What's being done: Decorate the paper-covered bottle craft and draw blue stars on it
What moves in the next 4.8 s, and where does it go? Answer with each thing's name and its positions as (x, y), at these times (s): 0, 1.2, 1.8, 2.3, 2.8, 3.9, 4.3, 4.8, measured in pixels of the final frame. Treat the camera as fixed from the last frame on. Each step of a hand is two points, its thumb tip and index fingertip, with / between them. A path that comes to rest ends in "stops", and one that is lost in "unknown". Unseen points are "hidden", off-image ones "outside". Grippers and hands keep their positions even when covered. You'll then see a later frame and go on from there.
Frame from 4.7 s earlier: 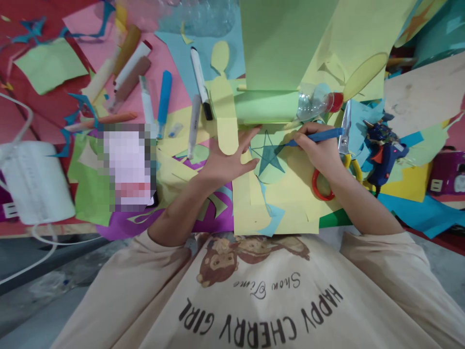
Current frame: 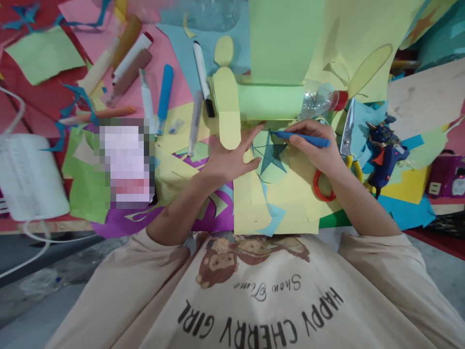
right hand: (285, 137)/(286, 135) (284, 143)/(284, 143) (285, 143)/(283, 143) (284, 145)/(282, 146) (286, 145)/(283, 146) (285, 138)/(286, 138) stops

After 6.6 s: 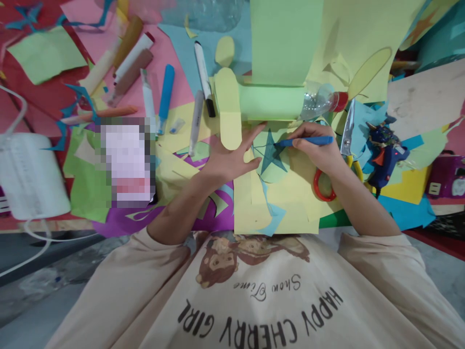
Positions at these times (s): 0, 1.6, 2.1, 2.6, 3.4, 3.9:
blue marker: (305, 142) (285, 148) stops
right hand: (292, 143)/(290, 143) (265, 150)/(272, 151) (266, 151)/(273, 154) (267, 150)/(272, 153) stops

